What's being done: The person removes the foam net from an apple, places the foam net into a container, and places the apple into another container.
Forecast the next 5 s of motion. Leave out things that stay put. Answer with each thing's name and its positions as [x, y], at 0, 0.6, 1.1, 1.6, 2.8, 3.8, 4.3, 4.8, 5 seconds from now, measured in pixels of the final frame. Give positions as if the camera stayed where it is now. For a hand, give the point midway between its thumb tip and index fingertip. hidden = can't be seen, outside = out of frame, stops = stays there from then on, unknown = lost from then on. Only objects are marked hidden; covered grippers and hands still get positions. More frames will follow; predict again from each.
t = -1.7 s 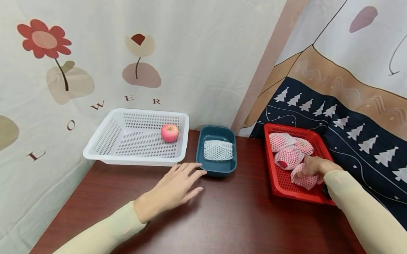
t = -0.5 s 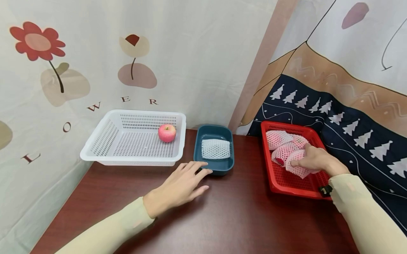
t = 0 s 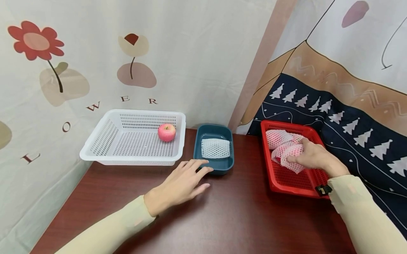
red apple: [294, 157] [282, 152] [270, 151] [251, 164] [228, 192] [225, 193] [222, 193] [218, 189] [217, 188]
white foam net: [293, 158] [281, 153] [268, 152] [248, 166] [225, 193] [224, 193] [220, 192] [217, 189] [217, 188]
left hand: [205, 178] [208, 174] [210, 171] [207, 170] [197, 183] [197, 184] [199, 179] [202, 179] [203, 180]
right hand: [291, 150] [278, 147] [264, 147] [243, 161] [220, 187] [218, 193] [214, 192] [210, 190] [210, 188]

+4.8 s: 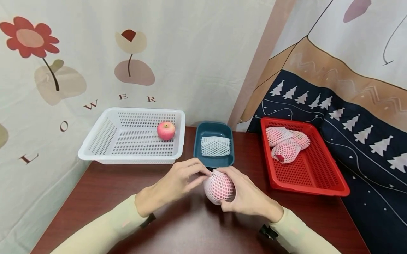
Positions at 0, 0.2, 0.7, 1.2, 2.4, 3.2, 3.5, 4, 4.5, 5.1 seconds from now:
red apple: [219, 188] [218, 186] [217, 185] [216, 183] [212, 173] [208, 166] [207, 165] [206, 165] [203, 163] [200, 161]
white foam net: [218, 188] [218, 186] [215, 186] [215, 184] [215, 174] [214, 168] [213, 167] [213, 167] [214, 165] [219, 164]
left hand: [203, 178] [204, 178] [202, 181] [203, 181] [202, 172] [199, 166] [199, 165] [200, 166] [198, 163] [196, 161]
right hand: [211, 188] [211, 186] [209, 186] [210, 183] [209, 171] [207, 168] [208, 168] [213, 167] [215, 165] [221, 164]

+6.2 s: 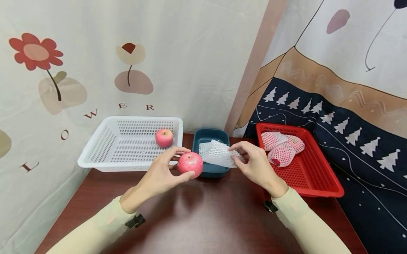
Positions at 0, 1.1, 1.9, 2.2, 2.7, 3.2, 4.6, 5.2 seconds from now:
red apple: [190, 165] [189, 166] [188, 167] [188, 167] [186, 168] [185, 168] [182, 164] [175, 158]
white foam net: [220, 155] [212, 149] [211, 158] [210, 159] [207, 147] [208, 161] [212, 162] [212, 162]
left hand: [186, 164] [185, 165] [184, 165] [184, 166] [182, 166] [181, 166] [178, 161] [171, 156]
right hand: [225, 154] [215, 144] [208, 153] [207, 153] [208, 149] [202, 168] [207, 168] [221, 172]

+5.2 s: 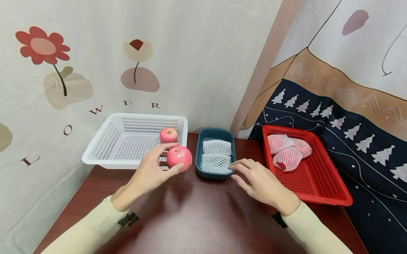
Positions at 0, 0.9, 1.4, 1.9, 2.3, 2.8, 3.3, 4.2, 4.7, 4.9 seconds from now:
red apple: [179, 159] [170, 143] [164, 137] [159, 134] [157, 129] [155, 128] [152, 127] [148, 132] [151, 134] [151, 136]
left hand: [175, 156] [165, 141] [158, 135] [154, 129] [152, 125] [150, 125] [148, 126] [142, 132] [146, 133] [146, 135]
right hand: [225, 174] [247, 169] [256, 167] [262, 166] [265, 165] [269, 162] [272, 159] [265, 166] [255, 174] [250, 178]

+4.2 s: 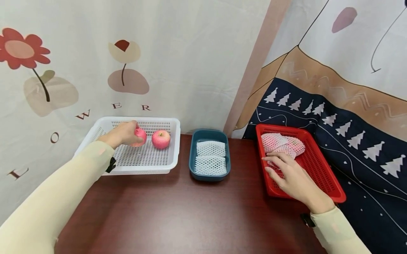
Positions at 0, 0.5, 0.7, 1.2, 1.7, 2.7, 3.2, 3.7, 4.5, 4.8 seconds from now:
red apple: [138, 137] [141, 139] [142, 140] [140, 148] stops
left hand: [133, 135] [137, 137] [137, 139] [139, 137] [140, 136] [149, 159] [153, 165] [157, 167] [168, 172] [172, 173]
right hand: [260, 166] [249, 176] [245, 179] [241, 181] [249, 175] [263, 161] [264, 158] [265, 155] [265, 152] [268, 153]

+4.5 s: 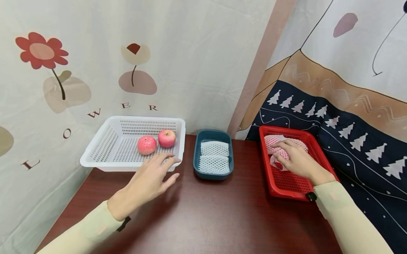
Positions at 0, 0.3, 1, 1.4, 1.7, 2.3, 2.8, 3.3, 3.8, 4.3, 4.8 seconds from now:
left hand: [173, 168] [177, 170] [182, 176] [185, 180] [189, 184] [192, 186] [194, 187] [194, 188] [197, 186] [199, 186] [201, 185]
right hand: [268, 152] [270, 153] [274, 155] [275, 154] [274, 157] [273, 159] [273, 159] [274, 158] [276, 159] [275, 155] [276, 154]

